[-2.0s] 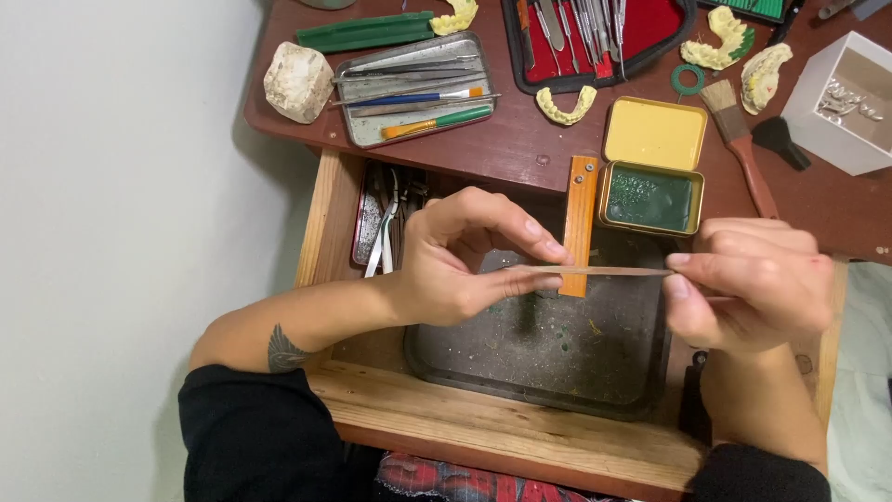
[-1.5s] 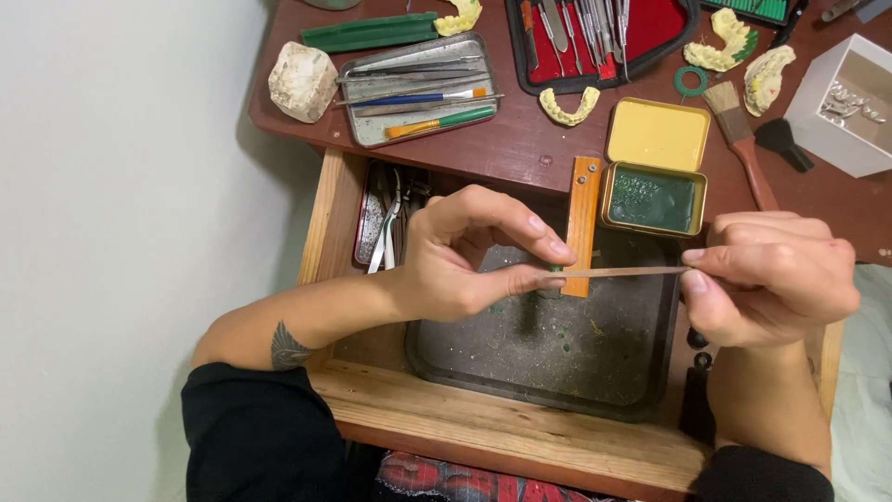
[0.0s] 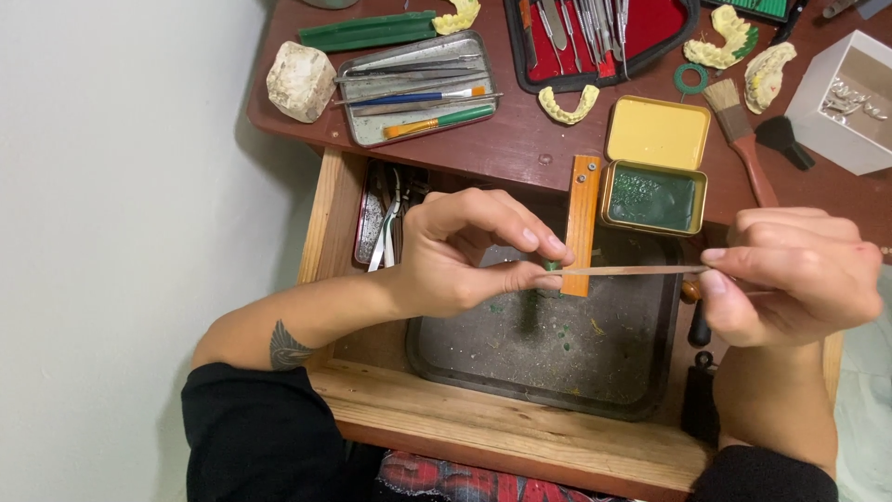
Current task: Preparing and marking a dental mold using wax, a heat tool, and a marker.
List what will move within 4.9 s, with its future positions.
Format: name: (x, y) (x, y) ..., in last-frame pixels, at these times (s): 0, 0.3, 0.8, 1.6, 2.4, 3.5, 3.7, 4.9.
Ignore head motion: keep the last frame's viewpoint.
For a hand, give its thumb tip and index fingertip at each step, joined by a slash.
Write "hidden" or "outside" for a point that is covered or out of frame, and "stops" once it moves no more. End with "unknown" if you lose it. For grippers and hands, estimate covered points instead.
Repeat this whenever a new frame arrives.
thin metal needle file: (647, 269) (643, 275) (636, 280) (694, 122) (682, 144) (673, 146) stops
small green wax piece: (552, 265) (554, 274) (554, 276) hidden hidden (570, 255) hidden hidden
short black dusting brush: (782, 139) (782, 139) (782, 139) (782, 139) (782, 139) (792, 143) (605, 271) (604, 287)
left hand: (548, 288)/(534, 248) (554, 294)/(538, 259) (558, 302)/(539, 265) (575, 273)/(574, 272) (564, 243)/(577, 252) (575, 259)/(570, 213) (568, 260)/(574, 211) (564, 277)/(575, 192)
right hand: (707, 265)/(718, 253) (701, 264)/(703, 254) (689, 268)/(695, 258) (718, 130)/(721, 133) (752, 158)/(774, 150) (791, 168)/(805, 157) (599, 288)/(612, 268) (602, 293)/(604, 284)

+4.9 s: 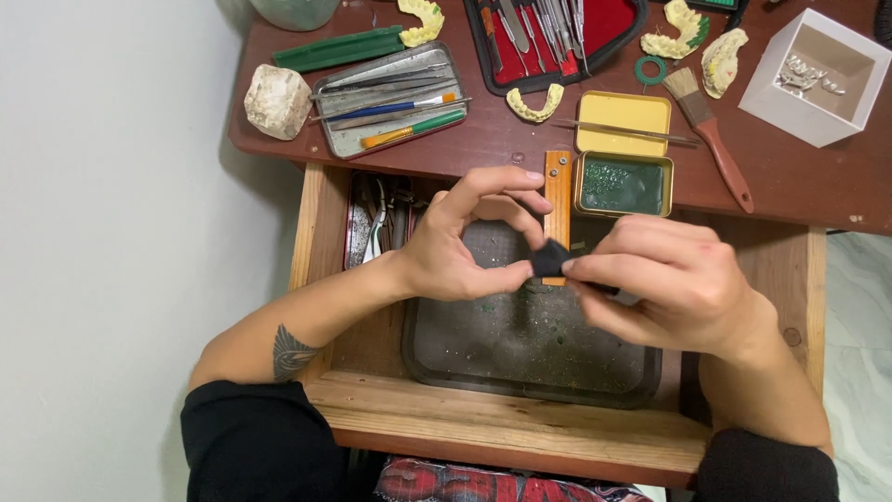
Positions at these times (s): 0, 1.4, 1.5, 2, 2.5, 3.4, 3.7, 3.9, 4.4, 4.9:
small green wax piece: hidden hidden hidden hidden (531, 235) (531, 234) (533, 238) (537, 242) (535, 257) (532, 272)
short black dusting brush: (562, 264) (571, 238) (551, 235) (561, 234) (614, 244) (599, 254) (570, 245) (589, 266) (560, 259) (613, 261)
left hand: (538, 265)/(536, 182) (532, 232)/(534, 217) (533, 231)/(532, 221) (539, 236)/(537, 225) (520, 235)/(530, 223) (534, 248)/(522, 228) (538, 252)/(528, 215) (540, 258)/(520, 187) (537, 262)/(516, 190) (535, 302)/(511, 218)
right hand: (574, 277)/(575, 268) (579, 264)/(581, 251) (560, 258)/(560, 249) (571, 262)/(565, 252) (613, 256)/(640, 251) (600, 268)/(618, 260) (581, 270)/(591, 256) (590, 273)/(597, 276) (568, 285)/(575, 269) (620, 266)/(637, 256)

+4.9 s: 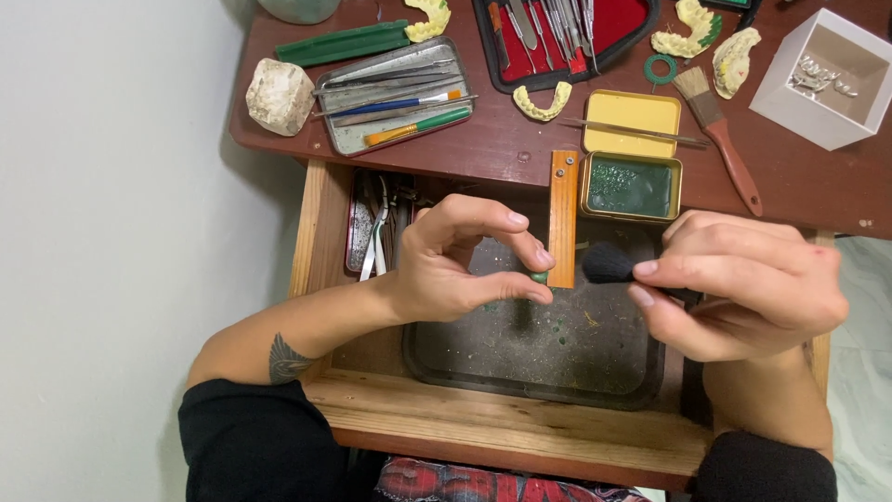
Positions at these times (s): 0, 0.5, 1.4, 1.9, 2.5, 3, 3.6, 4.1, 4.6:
small green wax piece: (539, 278) (543, 284) (509, 172) (530, 208) (550, 243) (545, 234) (542, 226) (540, 218) (540, 213)
short black dusting brush: (622, 268) (749, 96) (753, 118) stops
cream plaster dental mold: (733, 61) (733, 61) (733, 61) (733, 61) (733, 61) (733, 61) (733, 61) (744, 63) (762, 50)
left hand: (541, 307)/(519, 223) (537, 307)/(518, 226) (501, 179)/(489, 142) (540, 219)/(552, 213) (553, 256)/(558, 216) (549, 249)/(549, 203) (548, 240)/(544, 194) (543, 232)/(539, 191) (543, 226)/(537, 194)
right hand: (628, 272)/(646, 263) (759, 116)/(774, 121) (600, 144)/(608, 131) (553, 55)/(542, 27) (742, 27)/(745, 17) (819, 87)/(825, 65) (783, 29)/(771, 33) (730, 76)/(764, 65) (778, 69)/(819, 47)

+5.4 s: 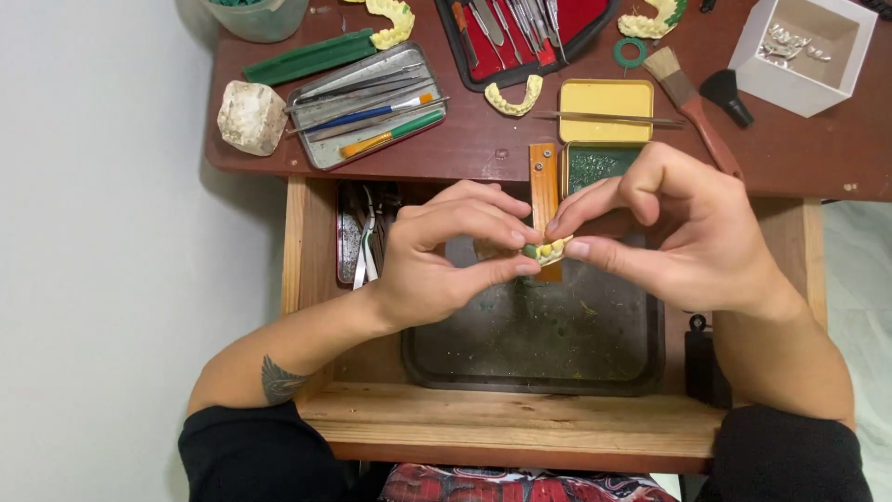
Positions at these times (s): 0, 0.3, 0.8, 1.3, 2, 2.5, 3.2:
small green wax piece: (530, 251) (542, 253) (540, 268) (535, 285) (537, 296) (558, 287) (550, 295)
cream plaster dental mold: (537, 252) (530, 254) (534, 269) (539, 287) (531, 255) (523, 277) (512, 307)
left hand: (539, 272)/(521, 246) (545, 289)/(538, 245) (543, 293)/(534, 258) (535, 305)/(532, 272) (524, 276)/(525, 269) (492, 302)/(485, 301) (477, 326)/(461, 333)
right hand: (575, 247)/(654, 225) (582, 250)/(663, 232) (585, 274)/(653, 253) (571, 318)/(657, 314) (587, 319)/(651, 353) (568, 294)/(603, 275) (548, 296)/(555, 276)

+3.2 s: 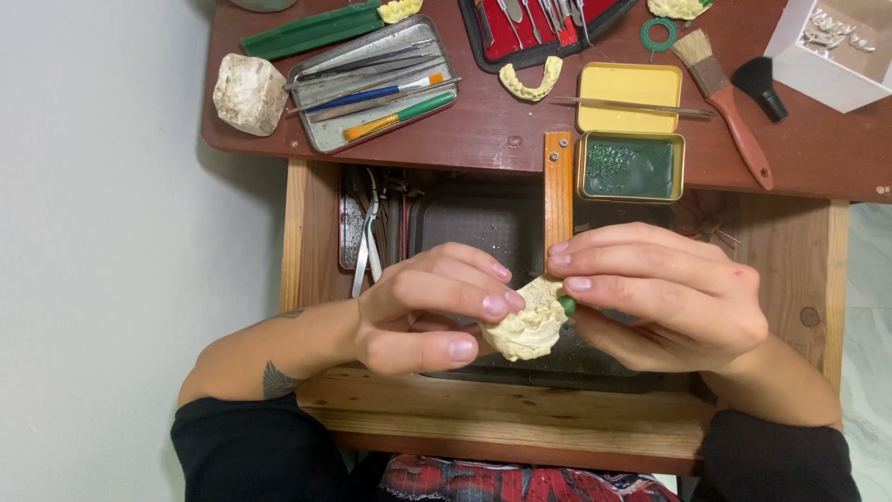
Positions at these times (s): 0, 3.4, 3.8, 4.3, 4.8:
small green wax piece: (566, 304) (552, 208) (570, 186) (563, 192) (562, 194)
cream plaster dental mold: (527, 321) (515, 226) (541, 199) (534, 204) (533, 207)
green and blue soldering iron: hidden (871, 173) (756, 142) stops
left hand: (486, 333)/(469, 343) (550, 239)/(546, 204) (560, 212)/(566, 180) (556, 217)/(559, 187) (557, 220)/(558, 193)
right hand: (562, 302)/(571, 282) (859, 182)/(870, 145) (728, 143)/(746, 125) (719, 145)/(744, 128) (719, 144)/(743, 130)

